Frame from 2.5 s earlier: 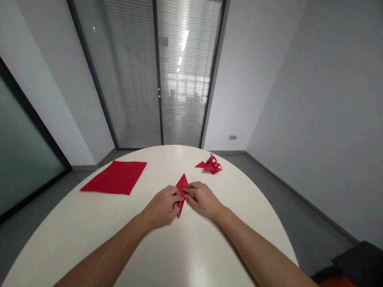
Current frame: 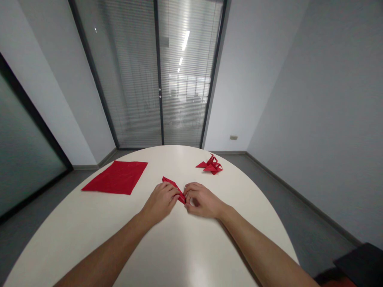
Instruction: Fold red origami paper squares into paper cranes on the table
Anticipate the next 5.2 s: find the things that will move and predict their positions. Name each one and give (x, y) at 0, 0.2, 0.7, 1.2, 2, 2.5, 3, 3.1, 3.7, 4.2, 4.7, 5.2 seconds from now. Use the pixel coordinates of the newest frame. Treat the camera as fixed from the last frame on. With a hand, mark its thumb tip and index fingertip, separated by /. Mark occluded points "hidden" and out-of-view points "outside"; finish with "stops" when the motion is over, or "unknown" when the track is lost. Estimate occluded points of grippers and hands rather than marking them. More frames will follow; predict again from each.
left hand: (177, 195)/(181, 196) (176, 194)/(180, 196) (172, 192)/(177, 190) (165, 185)/(166, 183) (175, 194)/(180, 187) (177, 197)/(182, 196) (173, 192)/(175, 193) (170, 191)/(173, 189) (175, 198)/(183, 188) (176, 199)/(182, 192) (179, 197)/(183, 194) (179, 196)/(182, 194)
right hand: (188, 206)/(188, 207) (189, 206)/(186, 205) (188, 207)/(179, 205) (187, 208)/(179, 205) (187, 208)/(190, 211) (187, 200)/(184, 197) (186, 201)/(182, 201) (186, 201)/(183, 202) (187, 202)/(183, 203) (191, 199)/(182, 200) (188, 197)/(185, 199) (188, 194)/(184, 197)

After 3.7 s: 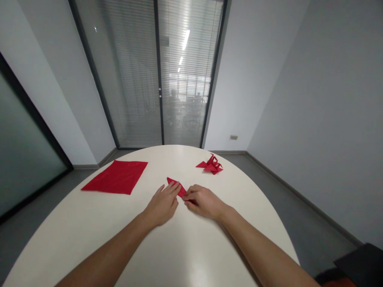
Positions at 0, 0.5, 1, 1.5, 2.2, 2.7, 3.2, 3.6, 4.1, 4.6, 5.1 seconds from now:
left hand: (175, 198)/(183, 188) (175, 199)/(182, 192) (179, 197)/(183, 194) (179, 196)/(182, 194) (179, 198)/(182, 196) (178, 195)/(180, 197) (177, 194)/(179, 196) (175, 194)/(178, 194) (175, 193)/(179, 193) (179, 196)/(182, 189) (177, 196)/(180, 197)
right hand: (187, 202)/(183, 203) (191, 199)/(182, 200) (188, 197)/(185, 199) (188, 194)/(184, 197) (189, 195)/(183, 198) (190, 196)/(184, 195) (189, 196)/(184, 197) (191, 194)/(184, 193) (190, 194)/(185, 191) (190, 192)/(186, 190) (188, 193)/(185, 196)

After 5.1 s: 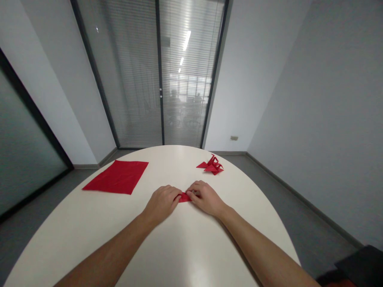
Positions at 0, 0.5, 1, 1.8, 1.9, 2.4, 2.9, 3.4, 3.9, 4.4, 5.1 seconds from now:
red origami paper crane: (184, 197) (183, 197) (183, 195) (183, 195) (184, 195) (185, 198) (185, 198) (184, 197) (185, 198) (184, 198) (183, 189)
left hand: (178, 196)/(181, 197) (178, 195)/(181, 197) (180, 198)/(182, 198) (178, 198)/(183, 192) (178, 199)/(183, 193) (180, 201)/(183, 199) (180, 195)/(181, 196) (180, 194)/(183, 183) (181, 197)/(184, 195) (177, 199)/(185, 192) (175, 190)/(180, 187)
right hand: (189, 193)/(186, 195) (189, 197)/(186, 197) (188, 200)/(186, 201) (193, 197)/(182, 194) (193, 197)/(182, 193) (190, 197)/(185, 197) (189, 194)/(188, 193) (188, 194)/(183, 187) (188, 197)/(181, 193) (188, 194)/(185, 195) (186, 199)/(182, 185)

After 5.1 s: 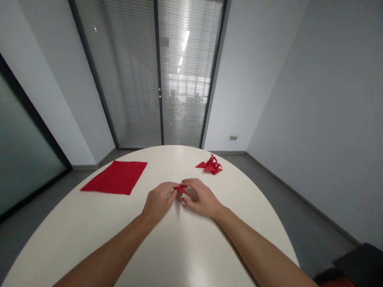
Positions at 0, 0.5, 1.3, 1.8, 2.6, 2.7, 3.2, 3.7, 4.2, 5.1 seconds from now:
red origami paper crane: (181, 190) (183, 191) (184, 200) (184, 200) (183, 191) (182, 192) (183, 193) (182, 192) (184, 196) (185, 194)
left hand: (174, 190)/(179, 188) (179, 188)/(180, 186) (178, 191)/(182, 190) (180, 190)/(182, 187) (177, 199)/(183, 200) (178, 200)/(182, 203) (180, 201)/(180, 202) (180, 200)/(180, 200) (177, 197)/(180, 200) (174, 197)/(177, 197)
right hand: (185, 200)/(180, 186) (185, 188)/(182, 187) (187, 188)/(182, 190) (185, 190)/(184, 185) (190, 197)/(184, 197) (192, 199)/(183, 199) (190, 200)/(182, 195) (189, 198)/(183, 192) (188, 194)/(182, 188) (187, 193)/(188, 179)

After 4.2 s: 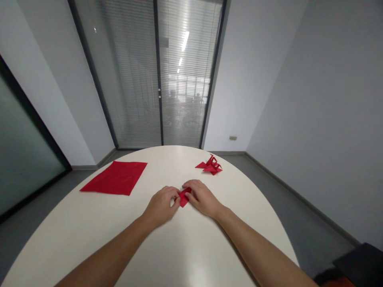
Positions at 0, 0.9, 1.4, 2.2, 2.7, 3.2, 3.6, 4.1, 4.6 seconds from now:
red origami paper crane: (184, 197) (185, 195) (186, 196) (183, 190) (183, 191) (183, 187) (182, 187) (182, 188) (182, 191)
left hand: (177, 198)/(180, 201) (175, 198)/(177, 198) (173, 199)/(181, 197) (171, 192)/(176, 193) (172, 191)/(177, 193) (178, 192)/(178, 189) (180, 191)/(181, 188) (178, 189)/(178, 188) (177, 194)/(178, 188)
right hand: (188, 194)/(182, 188) (187, 193)/(188, 180) (187, 201)/(184, 182) (187, 197)/(183, 184) (187, 199)/(182, 182) (184, 198)/(182, 185) (187, 191)/(185, 185) (185, 190)/(186, 186) (186, 193)/(187, 190)

